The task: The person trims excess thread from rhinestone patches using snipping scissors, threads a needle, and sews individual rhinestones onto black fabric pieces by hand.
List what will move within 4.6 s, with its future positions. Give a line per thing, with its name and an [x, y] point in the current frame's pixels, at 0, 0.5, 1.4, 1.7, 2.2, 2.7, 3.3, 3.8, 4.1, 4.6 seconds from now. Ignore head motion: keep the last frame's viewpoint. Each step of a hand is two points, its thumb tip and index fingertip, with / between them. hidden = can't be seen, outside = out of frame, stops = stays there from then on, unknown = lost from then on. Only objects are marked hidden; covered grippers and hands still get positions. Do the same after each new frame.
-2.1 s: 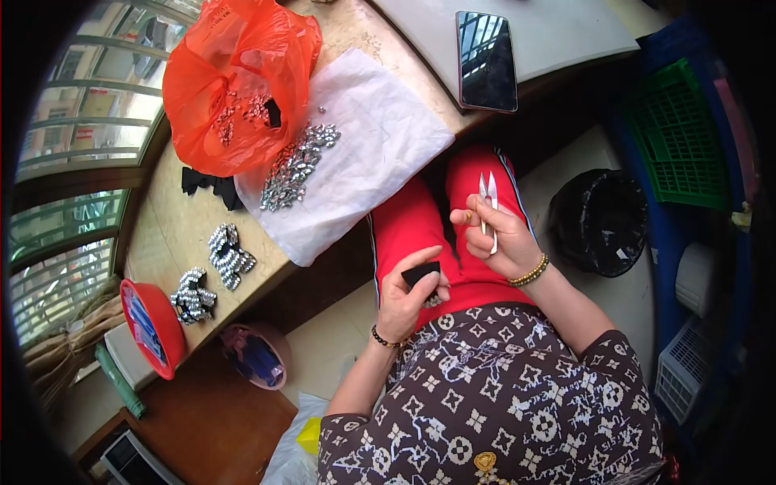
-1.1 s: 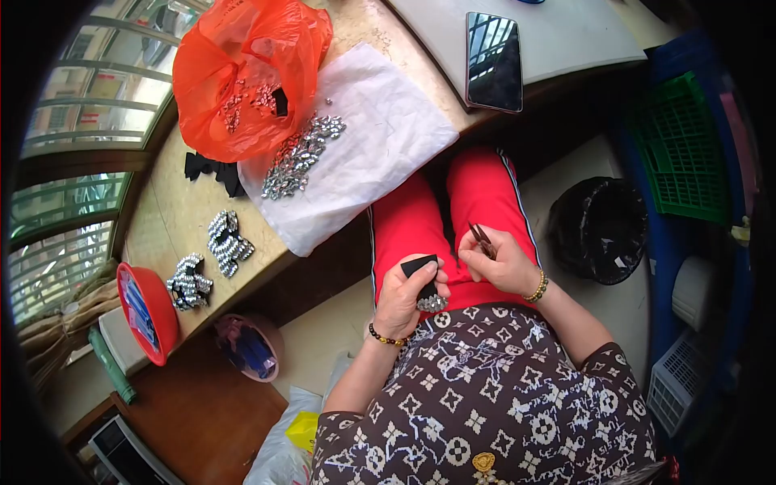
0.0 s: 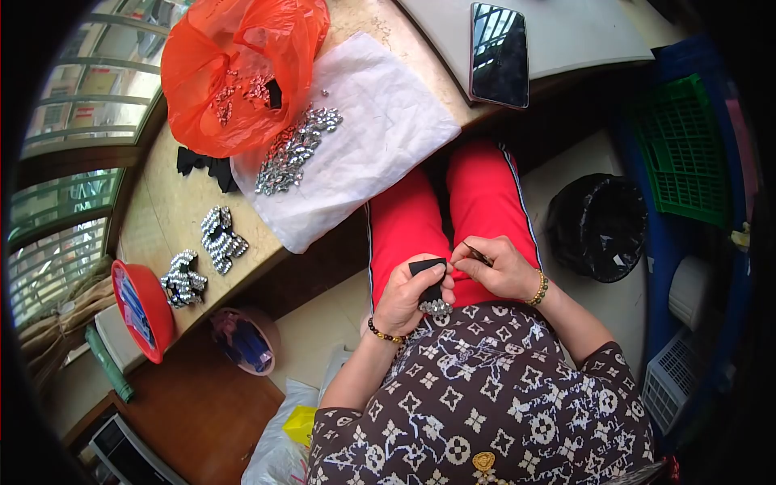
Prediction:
thread snips: [479, 256] [480, 257] [480, 261] [480, 260] [480, 258] [476, 258] [452, 261] [452, 258] stops

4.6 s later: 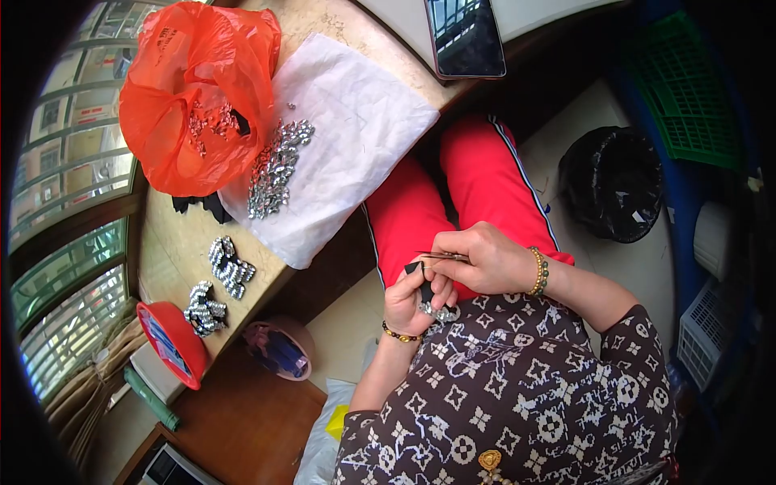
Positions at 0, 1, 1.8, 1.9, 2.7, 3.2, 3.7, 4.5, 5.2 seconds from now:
thread snips: [449, 256] [475, 249] [472, 225] [500, 192] [367, 92] [346, 80] stops
black fabric piece with rhinestones: [426, 290] [430, 287] [430, 259] [419, 257] [409, 268] [439, 226] [450, 183] hidden hidden
left hand: [419, 264]/[427, 277] [436, 266]/[445, 268] [440, 256]/[443, 245] [428, 252]/[431, 239] [415, 258]/[417, 248] [449, 221]/[444, 211] [452, 186]/[448, 181] unknown
right hand: [444, 265]/[445, 269] [460, 260]/[455, 263] [450, 231]/[449, 224] [474, 211]/[470, 206] [373, 108]/[370, 91] [352, 97]/[351, 58] [596, 30]/[592, 21] unknown

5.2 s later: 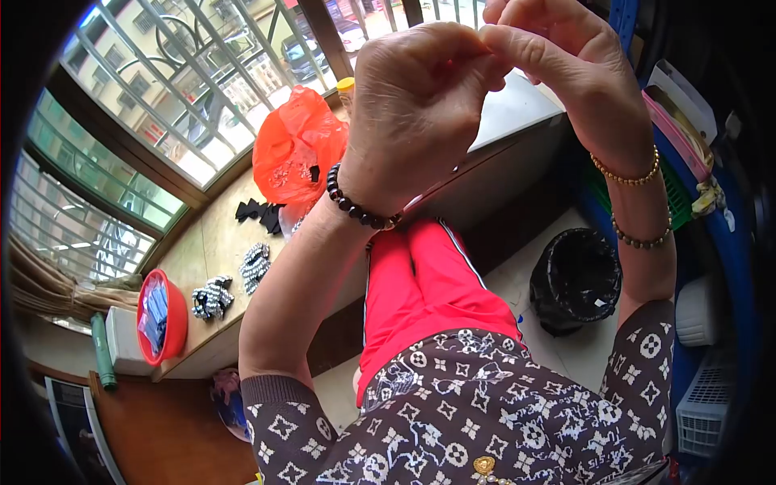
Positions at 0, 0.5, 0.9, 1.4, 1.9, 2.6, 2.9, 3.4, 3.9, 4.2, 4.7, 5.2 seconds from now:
left hand: [494, 69]/[499, 52] [496, 77]/[495, 81] [495, 81]/[494, 85] [478, 88]/[482, 94] [435, 14]/[439, 23] [383, 24]/[385, 34] [379, 32]/[381, 40] [371, 35]/[374, 41] [375, 45]/[372, 47] [376, 56]/[372, 53] [363, 53]/[361, 47] [340, 190]/[342, 185]
right hand: [480, 30]/[484, 22] [461, 39]/[480, 32] [493, 43]/[493, 54] [469, 38]/[484, 45] [405, 16]/[409, 18] [385, 11]/[391, 16] [384, 7]/[387, 15] [383, 2]/[384, 12] [365, 14]/[369, 18] [357, 27]/[366, 26] [374, 29]/[382, 27] [424, 109]/[426, 111]

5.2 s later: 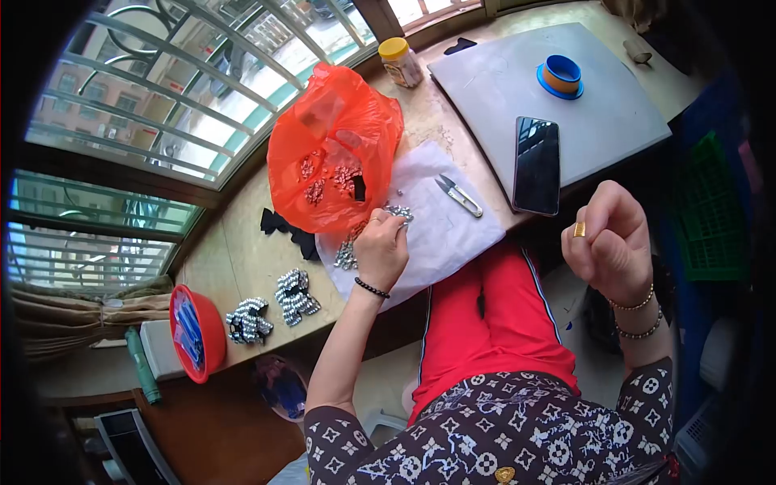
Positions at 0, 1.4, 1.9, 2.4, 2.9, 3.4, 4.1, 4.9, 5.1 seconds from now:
sewing needle with thread: hidden [452, 271] [449, 276] [451, 276] [453, 277] hidden hidden [393, 272] [396, 270]
left hand: [401, 230]/[404, 224] [439, 272]/[447, 268] [435, 277]/[447, 271] [435, 275]/[448, 273] [446, 282]/[453, 277] [441, 292]/[444, 285] [371, 267]/[370, 259] [382, 271]/[385, 266] [388, 271]/[392, 265]
right hand: [592, 235]/[589, 231] [468, 281]/[458, 275] [464, 285]/[458, 284] [466, 285]/[457, 280] [465, 286]/[459, 284] [443, 275]/[443, 277] [420, 270]/[420, 272] [410, 276]/[402, 273] [410, 276]/[403, 273]

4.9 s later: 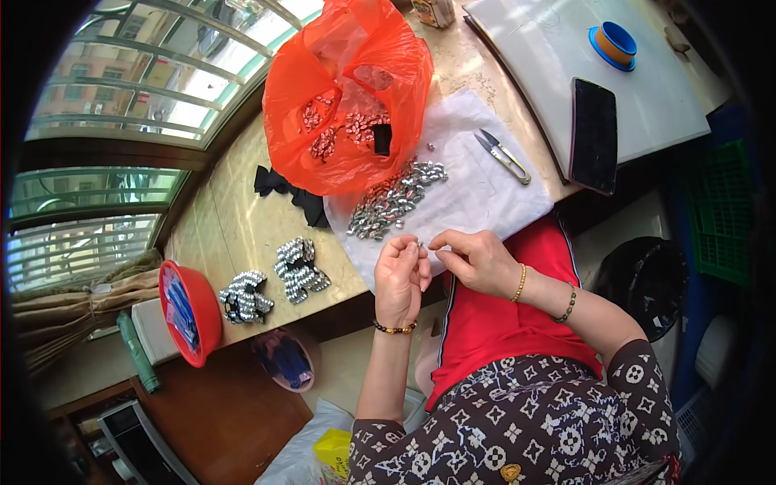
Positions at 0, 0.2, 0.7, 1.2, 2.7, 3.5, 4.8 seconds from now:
silver rhinestone: [420, 244] [428, 245] [434, 250] [439, 248] hidden hidden hidden
left hand: [413, 246]/[417, 240] [421, 246]/[425, 238] [424, 250]/[425, 241] [436, 253]/[436, 244] [423, 241]/[428, 233] [424, 241]/[430, 235] unknown

